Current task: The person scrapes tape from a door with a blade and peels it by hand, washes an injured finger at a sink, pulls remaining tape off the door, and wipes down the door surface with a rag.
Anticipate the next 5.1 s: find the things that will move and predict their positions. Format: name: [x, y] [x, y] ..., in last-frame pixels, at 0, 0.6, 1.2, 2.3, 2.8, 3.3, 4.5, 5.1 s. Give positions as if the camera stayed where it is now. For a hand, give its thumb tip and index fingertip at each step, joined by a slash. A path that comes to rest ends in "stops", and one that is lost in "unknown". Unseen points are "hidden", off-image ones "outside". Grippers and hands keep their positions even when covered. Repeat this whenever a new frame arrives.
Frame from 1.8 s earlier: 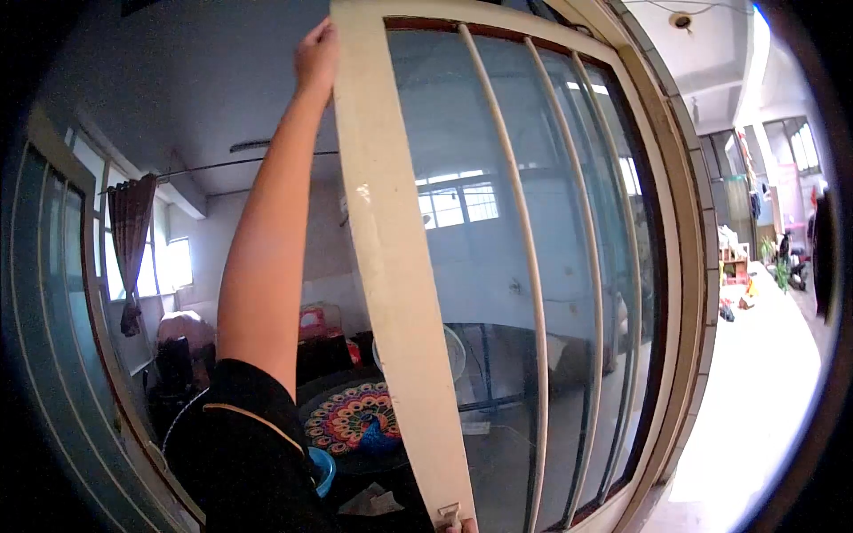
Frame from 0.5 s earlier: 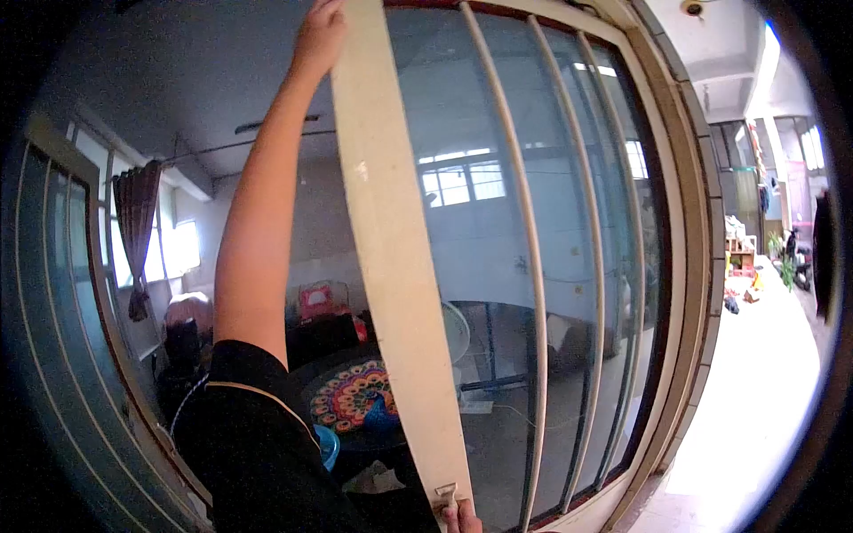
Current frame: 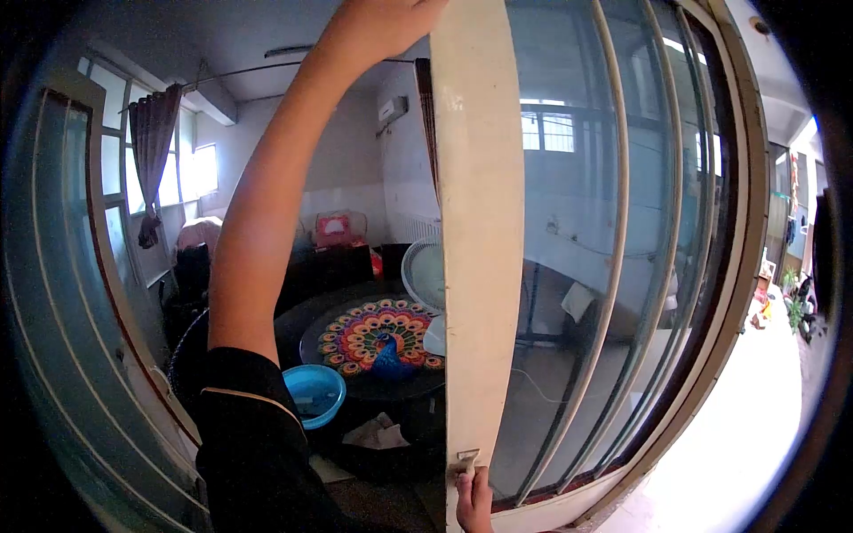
cream door with barred glass pane: [586, 266] [572, 258] [587, 270] [588, 285] [588, 291] [584, 295] [582, 298] [576, 302]
scrap of clear tape: hidden hidden hidden hidden [440, 150] [444, 156] [455, 196] [457, 195]
left hand: outside [426, 95]/[422, 47] [444, 225]/[448, 167] [436, 170]/[446, 152] [440, 177]/[443, 168] [451, 183]/[446, 176] [419, 234]/[449, 207] [415, 268]/[443, 242]
right hand: [453, 487]/[464, 463] [442, 467]/[456, 448] [460, 464]/[465, 454] stops

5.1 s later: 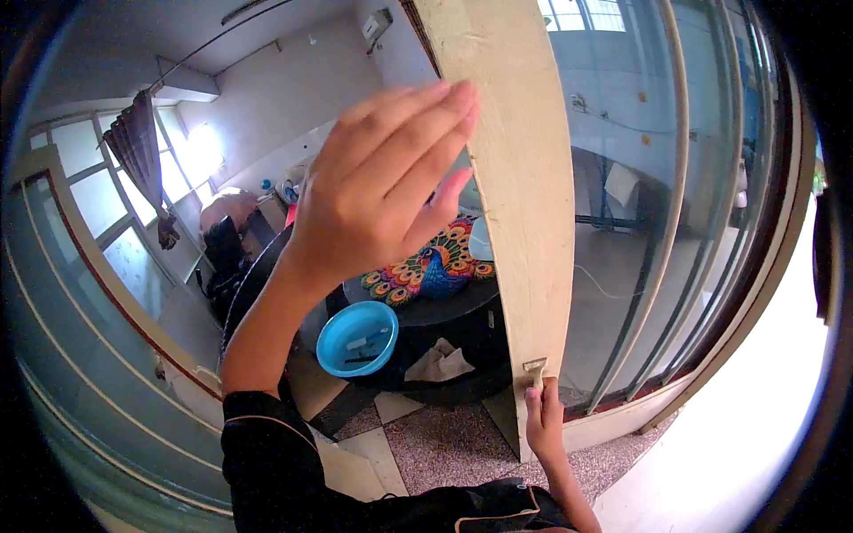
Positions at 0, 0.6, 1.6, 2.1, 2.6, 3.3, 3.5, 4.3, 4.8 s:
cream door with barred glass pane: [640, 187] [644, 186] [642, 196] [641, 187] [638, 167] [639, 169] [646, 165] [610, 362] [610, 362]
scrap of clear tape: [474, 40] [477, 38] hidden hidden hidden hidden hidden [482, 475] [497, 486]
left hand: [438, 164]/[472, 116] [475, 74]/[483, 62] [456, 119]/[455, 91] [460, 68]/[456, 44] [450, 1]/outside outside [324, 64]/[342, 62] [483, 475]/[488, 477] [497, 485]/[501, 487]
right hand: [532, 390]/[535, 380] [533, 390]/[536, 385] [534, 389]/[537, 381] [533, 388]/[537, 379] [535, 390]/[537, 379] [533, 392]/[536, 385] [545, 398]/[551, 390] [489, 477]/[489, 468] [507, 491]/[510, 488]

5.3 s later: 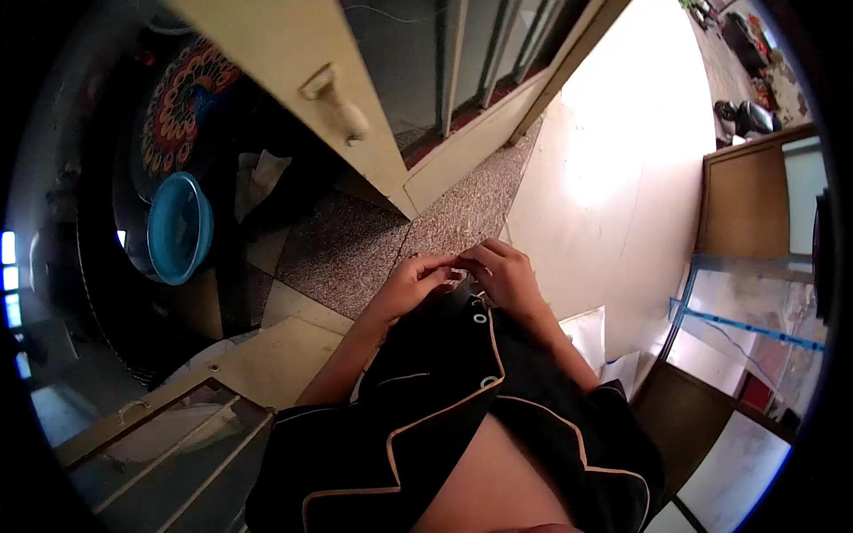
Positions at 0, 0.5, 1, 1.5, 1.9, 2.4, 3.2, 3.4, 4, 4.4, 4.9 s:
scrap of clear tape: [458, 266] [543, 267] [574, 233] hidden hidden hidden hidden hidden hidden hidden hidden
left hand: [447, 270]/[460, 261] [533, 275]/[529, 269] [508, 252]/[503, 252] [448, 232]/[447, 234] [458, 215]/[456, 216] [504, 179]/[500, 181] [592, 73]/[578, 73] [585, 67]/[578, 74] [625, 62]/[610, 58] [628, 159]/[625, 157] [649, 253]/[653, 253]
right hand: [472, 264]/[468, 255] [558, 265]/[561, 263] [584, 243]/[585, 243] [600, 216]/[599, 219] [606, 246]/[607, 252] [624, 246]/[621, 247] [666, 185]/[664, 187] [675, 179]/[677, 189] [668, 116]/[667, 114] [643, 99]/[648, 104] [629, 126]/[619, 121]

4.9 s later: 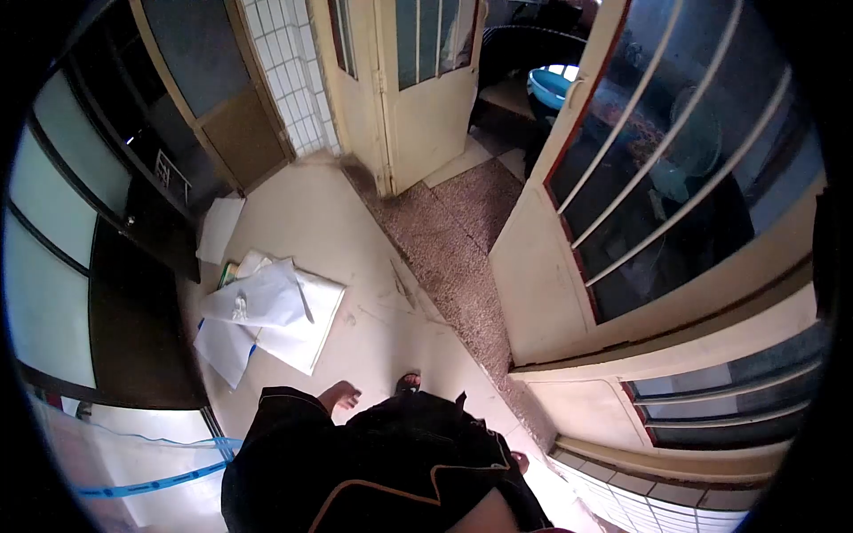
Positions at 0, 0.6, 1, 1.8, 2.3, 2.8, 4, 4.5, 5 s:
left hand: [363, 392]/[358, 398] [396, 143]/[392, 142] [432, 156]/[433, 162] [461, 101]/[460, 106] [519, 92]/[519, 97] [557, 124]/[572, 122] stops
right hand: [504, 455]/[513, 447] [493, 381]/[497, 390] [511, 236]/[513, 243] [540, 75]/[534, 76] [569, 70]/[566, 71] [548, 122]/[548, 128] [420, 158]/[422, 161] [407, 164]/[404, 168] [411, 172]/[410, 176]

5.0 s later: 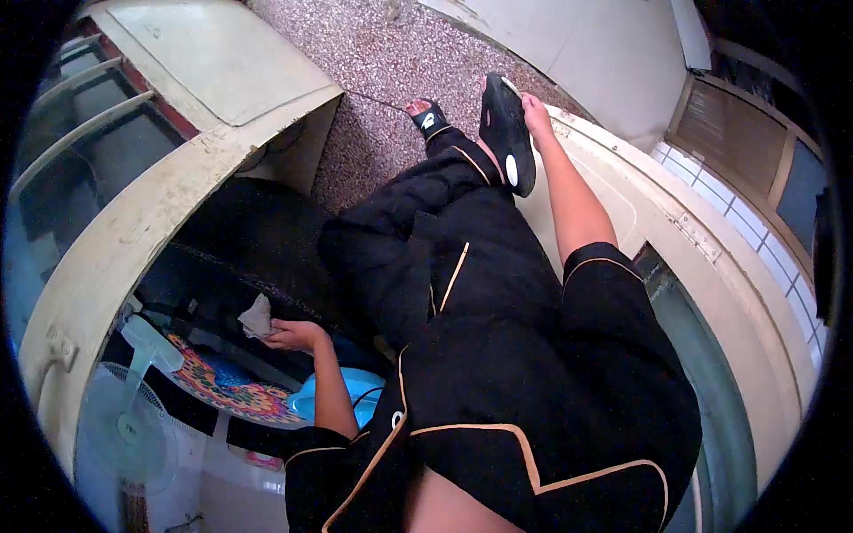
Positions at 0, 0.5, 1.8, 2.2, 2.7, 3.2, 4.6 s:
cream door with barred glass pane: [87, 147] [87, 147] [87, 147] [87, 147] [87, 147] [87, 147] [32, 274]
gray rag: [256, 317] [256, 317] [257, 316] [261, 314] [266, 313] [302, 189] [133, 196]
left hand: [269, 321]/[259, 334] [269, 321]/[259, 336] [271, 321]/[259, 336] [272, 320]/[259, 335] [270, 324]/[257, 331] [306, 270]/[292, 234] unknown
right hand: [522, 97]/[519, 95] [510, 81]/[506, 73] [500, 113]/[504, 119] [502, 179]/[505, 180] [419, 147]/[423, 150] [290, 250]/[291, 209] [130, 229]/[131, 219]

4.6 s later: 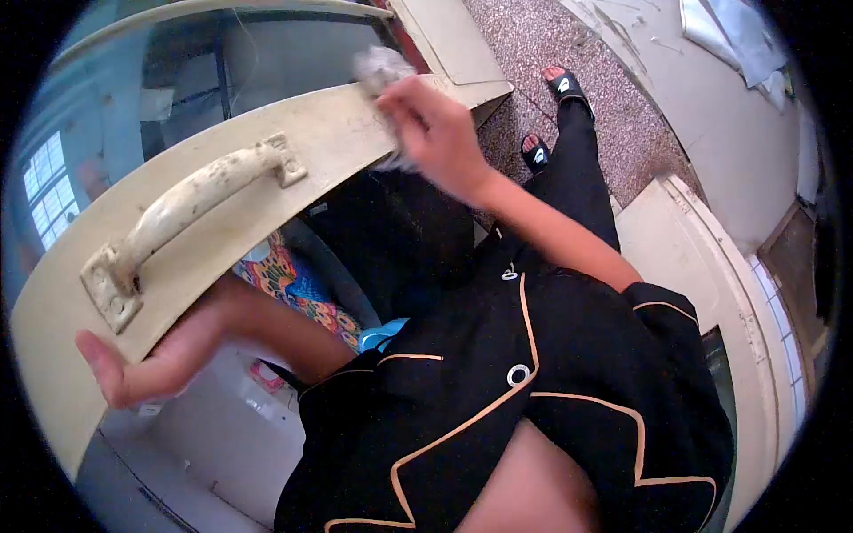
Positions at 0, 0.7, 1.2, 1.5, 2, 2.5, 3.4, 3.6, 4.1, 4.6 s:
cream door with barred glass pane: [200, 87] [219, 78] [214, 83] [218, 82] [288, 102] outside outside outside outside outside
gray rag: [384, 83] [408, 75] [545, 119] [594, 91] [582, 67] [503, 157] hidden hidden outside hidden
small round stool: [399, 99] [399, 99] [399, 99] [399, 99] [399, 99] [399, 99] [417, 84] [456, 98] [522, 146] [594, 121]
left hand: [89, 352]/[55, 303] [87, 368]/[50, 309] [110, 347]/[72, 312] [122, 328]/[87, 281] [198, 297]/[186, 235] [362, 210]/[377, 166] [444, 99]/[450, 95] [487, 112]/[493, 110] [500, 138]/[490, 149] [572, 113]/[558, 110]
right hand: [394, 107]/[399, 99] [394, 110]/[399, 107] [548, 95]/[550, 90] [606, 71]/[605, 68] [555, 47]/[532, 28] [424, 86]/[393, 3] outside outside outside [364, 9]/outside

